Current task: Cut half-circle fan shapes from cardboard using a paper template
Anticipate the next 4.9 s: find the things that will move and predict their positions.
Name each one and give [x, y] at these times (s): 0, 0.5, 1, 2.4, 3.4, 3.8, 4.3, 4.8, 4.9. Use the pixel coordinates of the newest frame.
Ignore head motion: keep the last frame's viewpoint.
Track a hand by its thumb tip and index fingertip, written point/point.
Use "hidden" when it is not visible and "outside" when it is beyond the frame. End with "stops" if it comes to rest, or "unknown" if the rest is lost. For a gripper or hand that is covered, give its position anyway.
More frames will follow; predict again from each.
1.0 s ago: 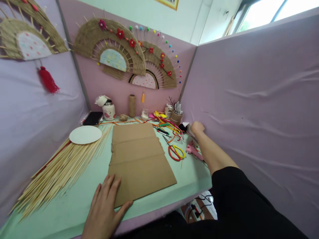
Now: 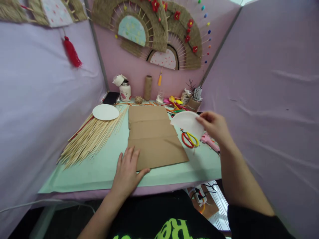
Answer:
white half-circle paper template: [188, 123] [151, 152] [145, 147] [142, 158] stops
left hand: [146, 166]/[140, 149] [155, 165]/[154, 147] [128, 152]/[124, 141] [134, 171]/[137, 152] [134, 171]/[138, 153] [134, 171]/[138, 152] [155, 186]/[158, 167] stops
right hand: [198, 117]/[199, 118] [158, 145]/[162, 148] [156, 144]/[156, 141] [151, 164]/[148, 151] [151, 165]/[148, 153] stops

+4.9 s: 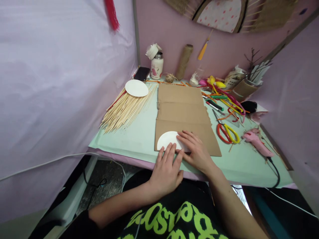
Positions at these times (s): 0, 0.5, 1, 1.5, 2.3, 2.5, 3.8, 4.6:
white half-circle paper template: [170, 141] [174, 141] [177, 141] stops
left hand: [181, 169]/[183, 150] [181, 167]/[181, 147] [181, 167]/[181, 147] [181, 167]/[181, 147] [182, 167]/[181, 148] [181, 167]/[181, 149] [162, 150]/[168, 146] [163, 151]/[168, 146]
right hand: [179, 149]/[176, 137] [189, 150]/[183, 139] [188, 150]/[183, 140] stops

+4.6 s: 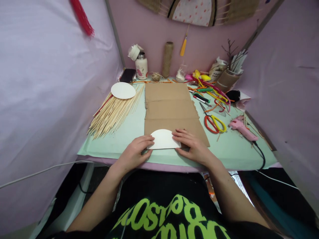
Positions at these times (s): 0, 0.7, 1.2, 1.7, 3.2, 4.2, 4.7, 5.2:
left hand: [152, 149]/[156, 144] [156, 147]/[157, 141] [158, 151]/[162, 141] [176, 161]/[170, 138] [178, 155]/[172, 136] [174, 154]/[172, 135] [175, 155]/[172, 135] [182, 160]/[174, 136]
right hand: [177, 147]/[171, 138] [176, 147]/[171, 138] [176, 148]/[171, 138] [176, 147]/[170, 138] [176, 139]/[169, 134] [175, 139]/[169, 134] [205, 105]/[203, 104] unknown

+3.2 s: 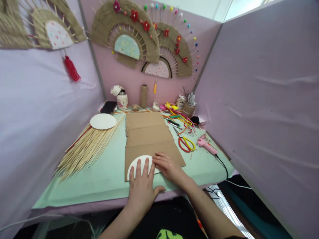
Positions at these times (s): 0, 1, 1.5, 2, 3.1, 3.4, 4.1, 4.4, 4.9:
red pen: [173, 125] [173, 125] [173, 125] hidden [124, 167] [125, 167] [123, 168] [124, 167] [127, 160]
left hand: [161, 182]/[154, 162] [158, 182]/[153, 161] [158, 183]/[154, 161] [165, 186]/[155, 162] unknown
right hand: [157, 165]/[150, 161] [156, 165]/[150, 161] [177, 131]/[175, 130] unknown

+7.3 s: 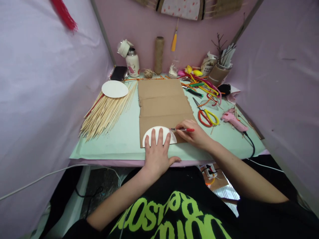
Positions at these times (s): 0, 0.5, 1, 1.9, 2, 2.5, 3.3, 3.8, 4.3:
white half-circle paper template: [159, 136] [159, 136] [159, 136] [177, 162] [177, 162] [206, 120] [199, 102] [211, 90] [212, 95]
red pen: [183, 129] [188, 144] [192, 152] [201, 146] [199, 149] [228, 112] [217, 101] [228, 93] [198, 116]
right hand: [177, 131]/[176, 131] [181, 141]/[182, 143] [186, 149]/[187, 151] [192, 144]/[188, 143] [188, 150]/[189, 150] [214, 112]/[216, 112] [205, 101]/[208, 100] [218, 91]/[223, 91] [189, 117]/[189, 112]

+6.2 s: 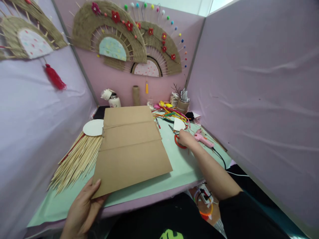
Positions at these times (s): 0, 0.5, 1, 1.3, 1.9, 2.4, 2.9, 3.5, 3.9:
brown cardboard sheet: [131, 141] [129, 127] [131, 88] [133, 80] [141, 83] [143, 87] [147, 91] [151, 90] [151, 80]
scissors with red and yellow handles: [178, 138] [192, 147] [176, 167] [171, 173] [170, 159] [168, 158] [170, 160] [169, 163] [165, 164]
left hand: [105, 179]/[103, 166] [107, 164]/[106, 153] [116, 132]/[114, 122] [117, 129]/[114, 118] [122, 130]/[120, 119] [123, 132]/[121, 121] [125, 133]/[124, 123] [123, 133]/[123, 121] [144, 137]/[143, 126]
right hand: [179, 141]/[179, 136] [187, 149]/[190, 148] [168, 170]/[172, 162] [172, 175]/[164, 162] [171, 159]/[164, 154] [170, 158]/[163, 154] [166, 154]/[166, 159] [164, 160]/[166, 163] [157, 162]/[162, 162]

